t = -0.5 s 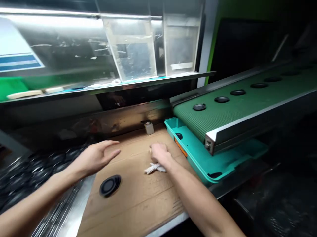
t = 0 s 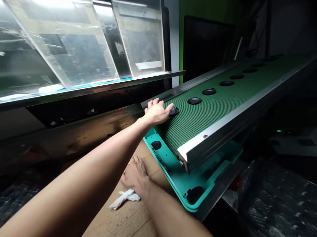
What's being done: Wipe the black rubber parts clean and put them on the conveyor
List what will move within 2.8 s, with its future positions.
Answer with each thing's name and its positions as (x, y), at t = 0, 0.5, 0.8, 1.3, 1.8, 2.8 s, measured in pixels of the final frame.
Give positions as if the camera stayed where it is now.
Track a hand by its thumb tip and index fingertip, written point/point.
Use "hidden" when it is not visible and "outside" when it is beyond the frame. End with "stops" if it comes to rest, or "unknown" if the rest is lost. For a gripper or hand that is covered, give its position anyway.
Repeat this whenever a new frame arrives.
black round rubber part: (172, 111) (117, 149) (97, 195) (91, 194) (95, 196) (98, 193)
cream half-round sponge: hidden (123, 167) (116, 167) (88, 187) (88, 187) (119, 173)
left hand: (173, 108)/(165, 107) (127, 147)/(120, 139) (96, 192)/(96, 185) (82, 194)/(88, 186) (87, 192)/(95, 185) (87, 189)/(100, 183)
right hand: (122, 172)/(125, 167) (124, 172)/(126, 167) (114, 173)/(114, 166) (86, 203)/(87, 189) (89, 205)/(87, 196) (118, 176)/(119, 163)

